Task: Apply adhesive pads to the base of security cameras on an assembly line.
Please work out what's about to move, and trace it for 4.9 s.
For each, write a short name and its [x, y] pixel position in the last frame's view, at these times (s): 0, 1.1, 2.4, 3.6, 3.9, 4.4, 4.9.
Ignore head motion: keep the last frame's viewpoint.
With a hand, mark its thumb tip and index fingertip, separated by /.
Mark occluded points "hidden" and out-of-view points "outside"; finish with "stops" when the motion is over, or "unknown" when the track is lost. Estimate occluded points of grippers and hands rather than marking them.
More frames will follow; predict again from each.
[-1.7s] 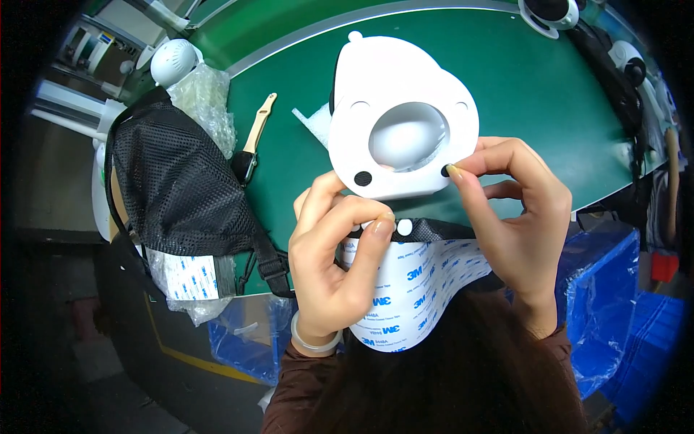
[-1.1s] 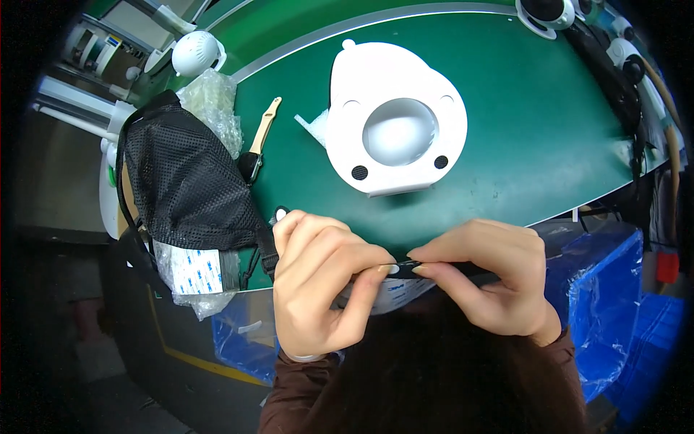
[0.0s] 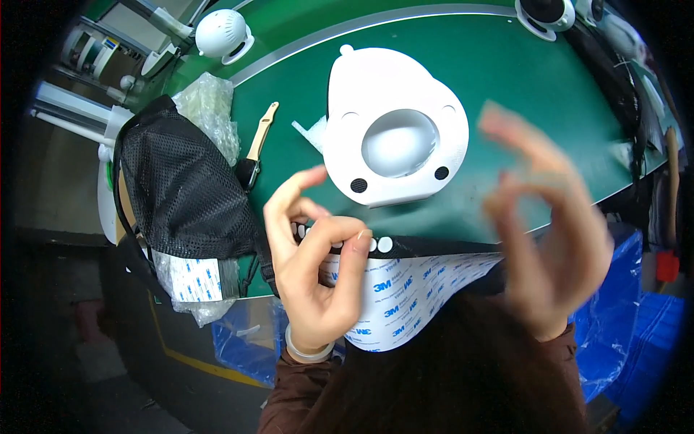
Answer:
white security camera: [395, 126] [395, 126] [395, 126] [380, 109] [379, 110] [414, 45] [332, 1]
3M adhesive pad sheet: [399, 289] [394, 296] [405, 297] [403, 269] [403, 270] [386, 270] [395, 272]
round black adhesive pad: hidden hidden [419, 262] [374, 128] [372, 131] hidden hidden
left hand: [362, 239]/[359, 235] [358, 250]/[357, 246] [392, 264]/[395, 261] [382, 221]/[376, 211] [369, 219]/[370, 210] [345, 238]/[344, 232] [367, 244]/[364, 239]
right hand: [479, 209]/[481, 203] [498, 155]/[508, 128] [435, 260]/[445, 251] [400, 123]/[401, 110] [397, 123]/[405, 114] outside [279, 39]/[274, 3]

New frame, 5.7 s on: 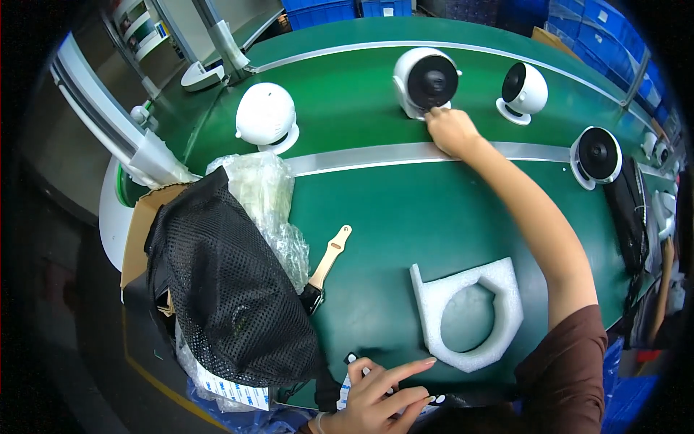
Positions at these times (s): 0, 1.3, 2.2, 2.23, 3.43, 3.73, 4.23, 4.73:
white security camera: [425, 82] [583, 193] stops
white security camera: [267, 117] [490, 298] [485, 325] [485, 325] [485, 325] [504, 327] [495, 332] [497, 336]
3M adhesive pad sheet: [432, 404] [449, 401] [461, 432] [461, 432] outside [463, 418] [454, 416] [451, 422]
left hand: [425, 395]/[423, 396] [434, 372]/[432, 371] [455, 411]/[461, 414] [456, 411]/[462, 414] [437, 399]/[437, 401] [466, 384]/[464, 382] [453, 385]/[459, 383] [454, 389]/[463, 388]
right hand: [433, 126]/[432, 121] [509, 299]/[500, 236] [482, 414]/[489, 411] [483, 414]/[490, 410] [488, 403]/[491, 404] [539, 348]/[539, 349] [489, 380]/[495, 382] [489, 378]/[492, 382]

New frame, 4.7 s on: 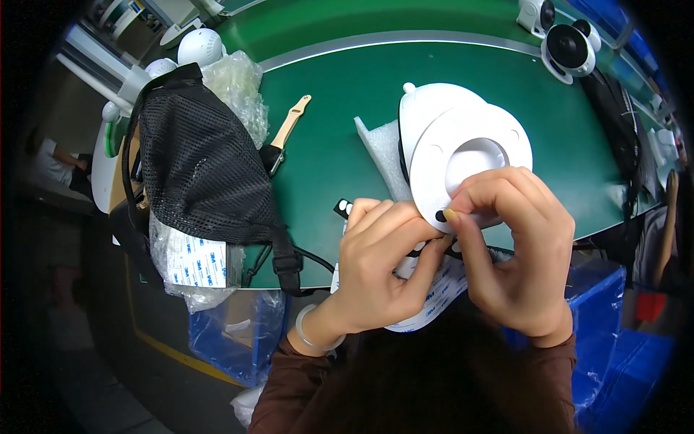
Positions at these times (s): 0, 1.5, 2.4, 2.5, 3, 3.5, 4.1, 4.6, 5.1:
white security camera: [464, 150] [453, 160] [459, 162] [460, 163] [460, 164] [460, 164] [460, 164] [461, 159] [456, 153]
3M adhesive pad sheet: [436, 291] [451, 321] [452, 298] [451, 301] [431, 325] [443, 332] [439, 326] [442, 315] [445, 298]
round black adhesive pad: [441, 216] [426, 219] stops
round black adhesive pad: hidden [454, 274] [504, 199] stops
round black adhesive pad: hidden hidden hidden hidden hidden hidden [443, 270] [442, 224] [436, 167]
left hand: [433, 242]/[441, 233] [435, 270]/[438, 272] [434, 252]/[437, 247] [432, 253]/[435, 246] [419, 287]/[420, 279] [431, 279]/[427, 280] [420, 266]/[418, 265] [419, 245]/[415, 246] [429, 235]/[426, 233]
right hand: [470, 212]/[473, 208] [470, 278]/[482, 265] [518, 196]/[522, 197] [517, 195]/[524, 195] [462, 294]/[470, 271] [471, 289]/[480, 275] [463, 273]/[471, 258] [493, 220]/[501, 210] [468, 161]/[473, 156]

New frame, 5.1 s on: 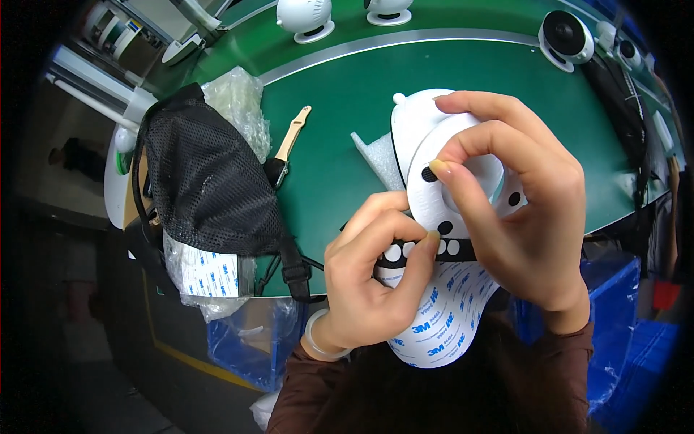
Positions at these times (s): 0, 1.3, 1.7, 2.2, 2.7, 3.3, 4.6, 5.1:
white security camera: [450, 157] [445, 183] [445, 183] [445, 183] [455, 181] [459, 188] outside outside
white security camera: [305, 17] [305, 17] [305, 17] [305, 17] [305, 17] [305, 17] [305, 17] outside
3M adhesive pad sheet: [445, 304] [435, 319] [448, 335] [444, 334] [450, 304] [448, 304] [403, 275] [400, 277]
round black adhesive pad: [429, 174] [394, 197] [394, 197] [394, 197] [394, 197] [394, 197] hidden hidden
round black adhesive pad: hidden hidden hidden [456, 282] [504, 165] [493, 166] hidden hidden
left hand: [427, 242]/[424, 240] [409, 296]/[419, 275] [426, 295]/[432, 289] [429, 283]/[429, 282] [408, 263]/[409, 255] [413, 266]/[414, 259] [391, 271]/[394, 265] [384, 274]/[388, 267]
right hand: [459, 166]/[464, 161] [473, 290]/[478, 274] [471, 294]/[478, 281] [471, 291]/[481, 279] [526, 164]/[524, 158] [501, 157]/[508, 149] [382, 30]/[367, 32] [487, 6]/outside

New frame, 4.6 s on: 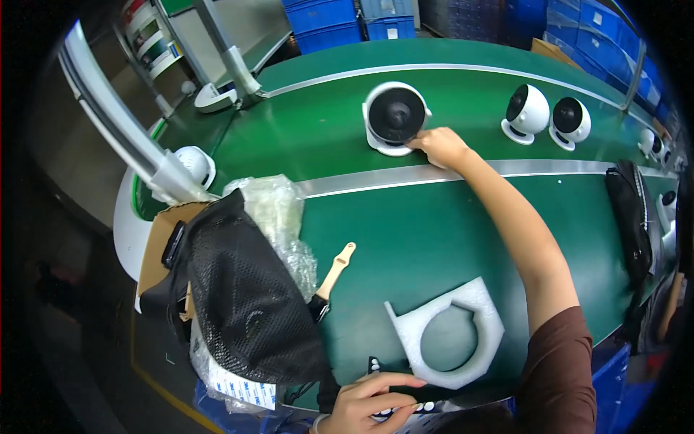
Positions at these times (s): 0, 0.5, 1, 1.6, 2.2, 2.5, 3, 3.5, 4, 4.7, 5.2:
white security camera: [395, 118] [444, 127] stops
white security camera: [525, 113] [535, 114] [537, 247] [477, 366] [462, 355] [464, 346] [464, 346] [464, 346] [464, 346] [474, 342] [473, 342]
3M adhesive pad sheet: [423, 410] [418, 408] [433, 418] outside [428, 433] outside outside outside outside [438, 421] [431, 417]
round black adhesive pad: hidden hidden hidden hidden hidden hidden hidden hidden [447, 416] [440, 376] [440, 372]
left hand: [414, 406]/[417, 403] [406, 405]/[410, 401] [423, 396]/[425, 392] [405, 417]/[405, 416] [418, 410]/[415, 408] [413, 422]/[414, 423] [437, 423]/[440, 421] [432, 417]/[437, 419] [430, 418]/[435, 420] [439, 391]/[444, 387] [440, 391]/[447, 387]
right hand: [424, 147]/[409, 144] [523, 124]/[553, 94] [561, 195]/[538, 199] [506, 401]/[514, 389] [483, 342]/[488, 338] [460, 433]/[470, 408] [468, 422]/[473, 420] [462, 417]/[467, 417] [461, 418]/[464, 418] [461, 376]/[461, 376] [458, 373]/[461, 376]

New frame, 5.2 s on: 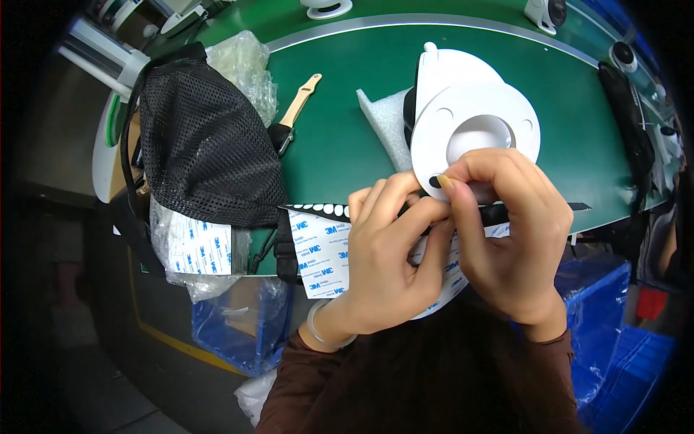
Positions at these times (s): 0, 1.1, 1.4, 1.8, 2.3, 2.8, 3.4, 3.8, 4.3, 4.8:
white security camera: [472, 119] [467, 128] [467, 128] [469, 132] [468, 132] [459, 131] [459, 131] [459, 131] [459, 131] [466, 113]
3M adhesive pad sheet: [434, 266] [451, 303] [450, 301] [456, 256] [457, 255] [443, 288] [455, 313] [441, 314] [438, 309] [463, 262]
round black adhesive pad: [436, 181] [451, 187] stops
round black adhesive pad: hidden hidden hidden [492, 188] [500, 190] [514, 181] stops
left hand: [441, 224]/[449, 211] [430, 271]/[440, 268] [426, 255]/[433, 253] [439, 232]/[440, 223] [437, 234]/[439, 225] [416, 270]/[429, 256] [431, 272]/[441, 273] [439, 258]/[433, 265] [452, 230]/[445, 237] [448, 202]/[447, 206]
right hand: [461, 181]/[466, 176] [481, 267]/[484, 260] [483, 273]/[491, 264] [517, 187]/[518, 183] [517, 189]/[520, 184] [501, 265]/[510, 231] [482, 278]/[490, 266] [480, 273]/[476, 254] [487, 238]/[492, 234] [493, 129]/[497, 120]

